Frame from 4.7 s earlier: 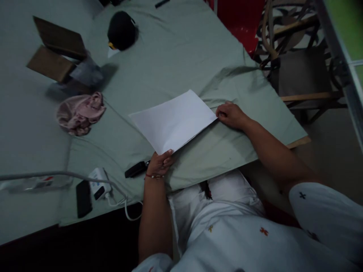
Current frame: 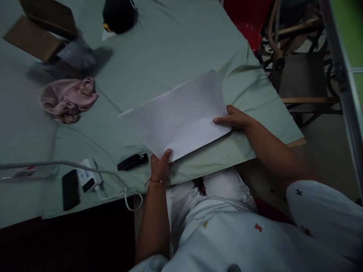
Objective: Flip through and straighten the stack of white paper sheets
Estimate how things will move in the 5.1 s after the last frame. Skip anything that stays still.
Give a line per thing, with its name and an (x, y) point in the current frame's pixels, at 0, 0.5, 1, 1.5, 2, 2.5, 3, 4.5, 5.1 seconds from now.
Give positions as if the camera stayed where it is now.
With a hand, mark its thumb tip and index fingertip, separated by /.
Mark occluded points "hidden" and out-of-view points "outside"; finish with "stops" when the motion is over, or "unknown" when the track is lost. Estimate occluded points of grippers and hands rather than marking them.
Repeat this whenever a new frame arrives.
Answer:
stack of white paper sheets: (181, 116) (181, 117) (181, 118) (181, 114) (180, 116) (182, 114) (170, 125) (188, 126) (185, 114)
left hand: (172, 147)/(166, 146) (160, 144)/(160, 151) unknown
right hand: (213, 121)/(212, 117) (212, 122)/(212, 118) (213, 123)/(213, 118) (215, 125)/(214, 119) (211, 127)/(213, 123) (205, 122)/(214, 122) (189, 130)/(194, 126) (215, 116)/(215, 114) (216, 110)/(221, 109)

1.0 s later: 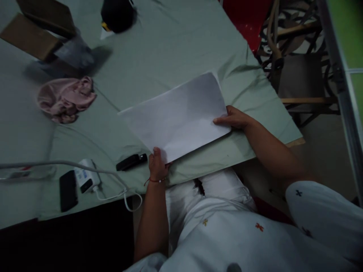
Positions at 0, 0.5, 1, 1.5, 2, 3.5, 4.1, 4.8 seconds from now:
stack of white paper sheets: (180, 118) (180, 115) (179, 116) (181, 114) (169, 125) (187, 126) (184, 115) (183, 117)
right hand: (213, 123)/(212, 118) (214, 125)/(214, 119) (210, 127)/(212, 123) (204, 122)/(213, 122) (188, 130)/(193, 126) (214, 116)/(215, 115) (216, 110)/(220, 109) (215, 113)/(218, 110)

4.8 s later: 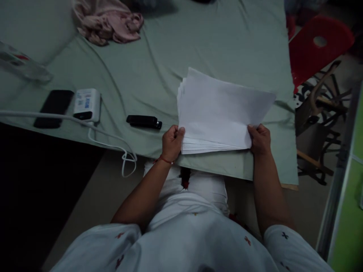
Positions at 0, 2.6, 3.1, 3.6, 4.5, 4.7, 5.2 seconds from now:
stack of white paper sheets: (220, 113) (227, 115) (227, 124) (223, 120) (223, 123) (225, 120) (230, 113)
left hand: (185, 126)/(181, 135) (195, 130)/(188, 130) (196, 134)/(190, 124) (197, 134)/(194, 128) (197, 135)/(195, 131) (194, 130)/(196, 128) (200, 136)/(198, 139)
right hand: (247, 126)/(248, 126) (247, 134)/(257, 129) unknown

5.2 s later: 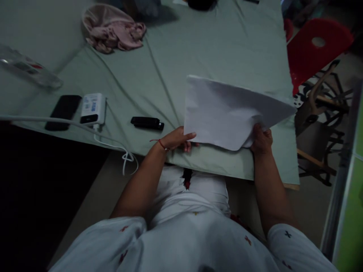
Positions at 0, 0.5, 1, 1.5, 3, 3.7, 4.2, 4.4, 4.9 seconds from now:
stack of white paper sheets: (228, 113) (225, 117) (223, 111) (219, 114) (214, 140) (204, 123) (197, 124) (196, 128) (196, 137)
left hand: (199, 136)/(197, 140) (200, 140)/(191, 143) (197, 128)/(189, 133) (191, 120)/(187, 129) (171, 139)/(176, 144) (163, 135)/(169, 143) (169, 149)/(165, 154) (169, 152)/(165, 156) (161, 149)/(161, 148)
right hand: (255, 124)/(252, 125) (250, 122)/(247, 123) (238, 132)/(240, 134) (236, 131)/(238, 137) (233, 163)/(237, 170) (224, 151)/(232, 158) (223, 152)/(230, 151) (226, 153)/(233, 150) (217, 154)/(225, 160)

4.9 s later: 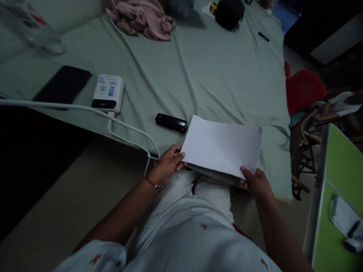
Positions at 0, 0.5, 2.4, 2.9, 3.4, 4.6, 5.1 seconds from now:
stack of white paper sheets: (222, 147) (228, 132) (235, 136) (237, 136) (238, 136) (238, 138) (239, 139)
left hand: (189, 153)/(185, 151) (176, 146)/(177, 143) unknown
right hand: (239, 166)/(242, 172) (240, 151)/(244, 153) (254, 151)/(254, 156) (259, 150)/(258, 157) (263, 150)/(262, 157) (263, 150)/(260, 155) (263, 151)/(261, 154)

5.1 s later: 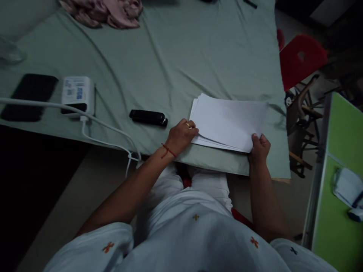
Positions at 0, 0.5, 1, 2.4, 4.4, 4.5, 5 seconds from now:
stack of white paper sheets: (227, 124) (223, 125) (225, 125) (220, 130) (232, 128) (233, 126) (219, 123)
left hand: (195, 132)/(197, 135) (194, 137)/(195, 141) (191, 139)/(194, 136) (192, 147)/(199, 145) (191, 138)/(185, 141) (192, 137)/(186, 141) (193, 143)/(188, 142)
right hand: (253, 133)/(252, 136) (252, 133)/(252, 134) (253, 133)/(252, 136) (241, 135)/(243, 135) (244, 134)/(251, 130) (243, 132)/(249, 129) (241, 129)/(242, 134)

